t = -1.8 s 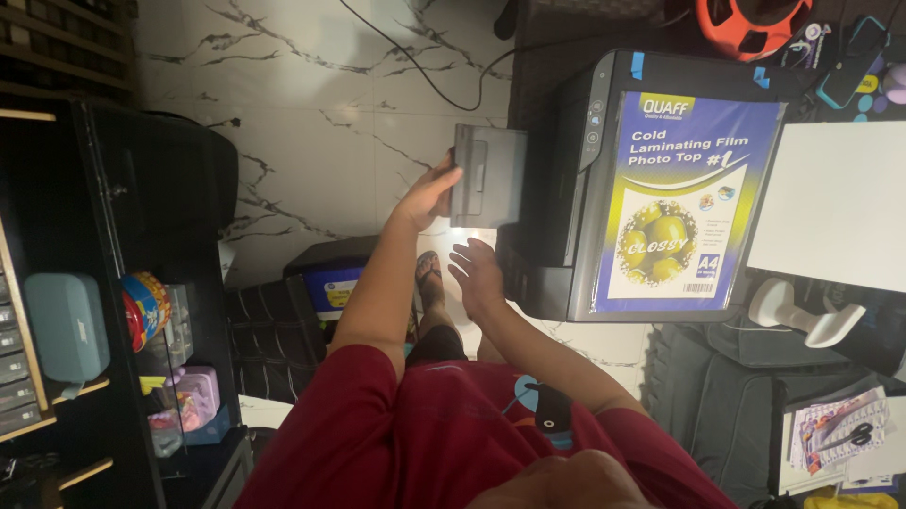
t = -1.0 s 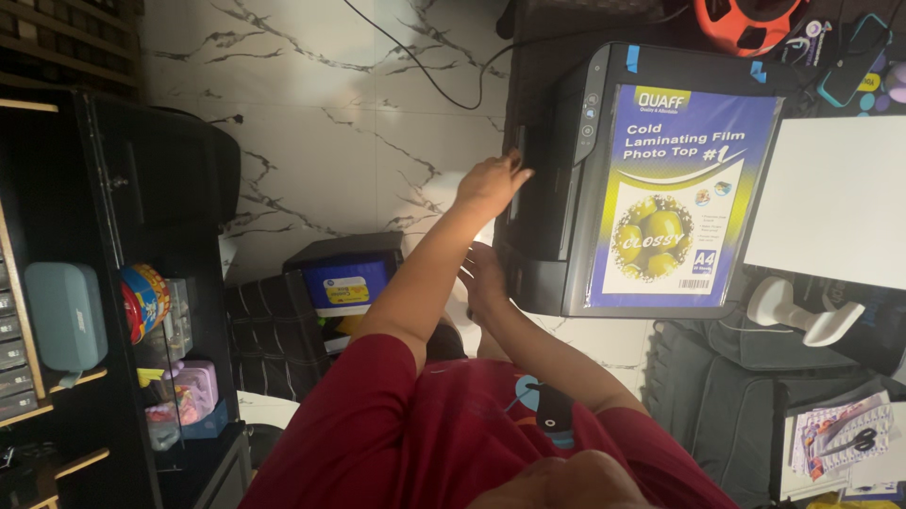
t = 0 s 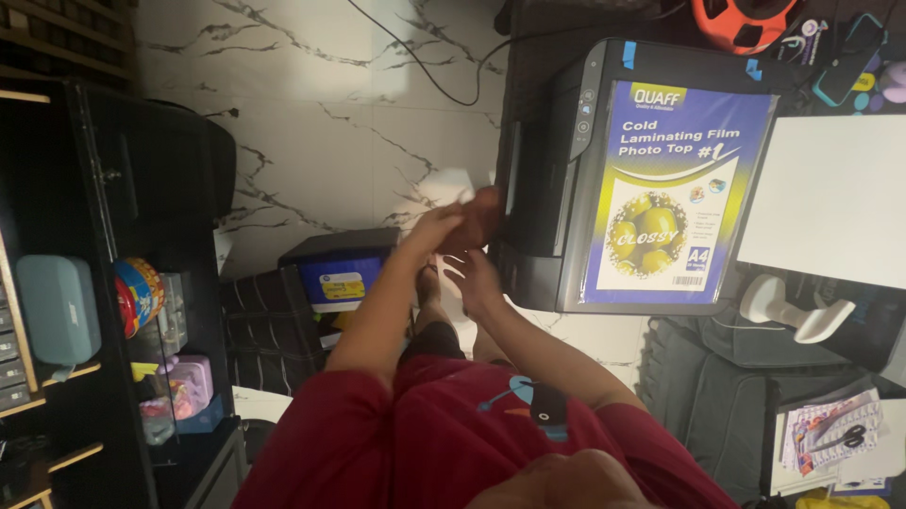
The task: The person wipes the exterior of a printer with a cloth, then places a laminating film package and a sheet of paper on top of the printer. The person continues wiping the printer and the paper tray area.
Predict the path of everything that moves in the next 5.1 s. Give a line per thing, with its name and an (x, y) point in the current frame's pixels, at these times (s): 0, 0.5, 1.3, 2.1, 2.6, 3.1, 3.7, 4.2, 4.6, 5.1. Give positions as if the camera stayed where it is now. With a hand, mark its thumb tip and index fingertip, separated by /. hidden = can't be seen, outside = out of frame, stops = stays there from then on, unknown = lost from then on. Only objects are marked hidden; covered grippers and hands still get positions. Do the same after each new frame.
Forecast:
brown cloth: (476, 221) (451, 261) (442, 259) (504, 251) (523, 256) (535, 265) (548, 222) (539, 191) (531, 181) (573, 214)
dark gray printer output tray: hidden hidden (485, 162) (488, 152) (488, 152) (479, 144) (491, 182) stops
left hand: (461, 219)/(469, 209) (486, 176)/(471, 165) (461, 166)/(455, 161) (433, 191)/(425, 167) (448, 186)/(438, 171) (446, 167)/(439, 156) (507, 249)/(492, 224) (501, 264)/(488, 245) (479, 277)/(470, 265) (450, 243)/(444, 225)
right hand: (469, 251)/(458, 246) (455, 259)/(458, 246) (449, 258)/(455, 237) (504, 275)/(495, 251) (527, 270)/(509, 250) (527, 289)/(514, 280) (565, 236)/(545, 219) (565, 205)/(542, 185) (503, 239)/(503, 227) (518, 251)/(513, 241)

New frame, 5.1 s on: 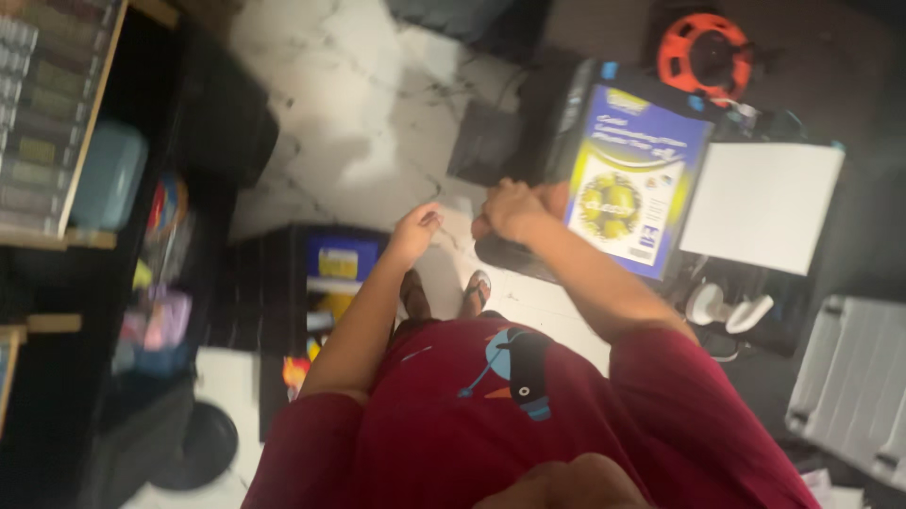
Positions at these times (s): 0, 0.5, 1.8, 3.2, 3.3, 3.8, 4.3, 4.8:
brown cloth: (546, 201) (534, 222) (612, 270) (491, 260) (502, 265) (481, 247) stops
left hand: (439, 219)/(438, 205) (484, 179)/(491, 160) (522, 222)/(528, 180) stops
right hand: (494, 222)/(492, 217) (493, 204)/(492, 183) (633, 269)/(634, 254) (545, 257)/(524, 240) (554, 258)/(536, 241) (511, 245)/(498, 230) (510, 252)/(503, 238) (504, 240)/(497, 226)

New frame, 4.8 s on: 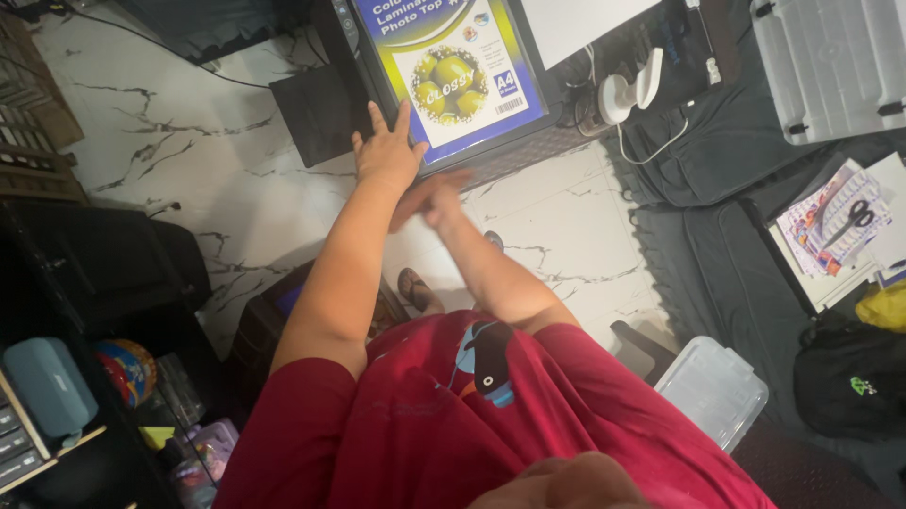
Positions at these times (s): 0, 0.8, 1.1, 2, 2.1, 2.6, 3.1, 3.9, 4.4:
brown cloth: (429, 192) (522, 215) (484, 193) (519, 99) (517, 104) (550, 121) (614, 178) (599, 172) (497, 242)
white spray bottle: (628, 89) (628, 89) (628, 89) (628, 89) (628, 89) (628, 89) (646, 91) (597, 155) (538, 275)
left hand: (426, 148)/(403, 100) (508, 211)/(500, 150) (458, 158)/(467, 146) (510, 154)/(494, 157) (495, 152)/(479, 154) (542, 104)/(513, 77) (644, 124)/(627, 81) (617, 177)/(596, 157) (563, 293)/(543, 267)
right hand: (437, 168)/(423, 163) (500, 185)/(511, 171) (519, 175)/(492, 163) (520, 101)/(523, 48) (516, 105)/(517, 50) (568, 125)/(556, 96) (627, 172)/(629, 156) (608, 164)/(601, 149) (523, 240)/(501, 228)

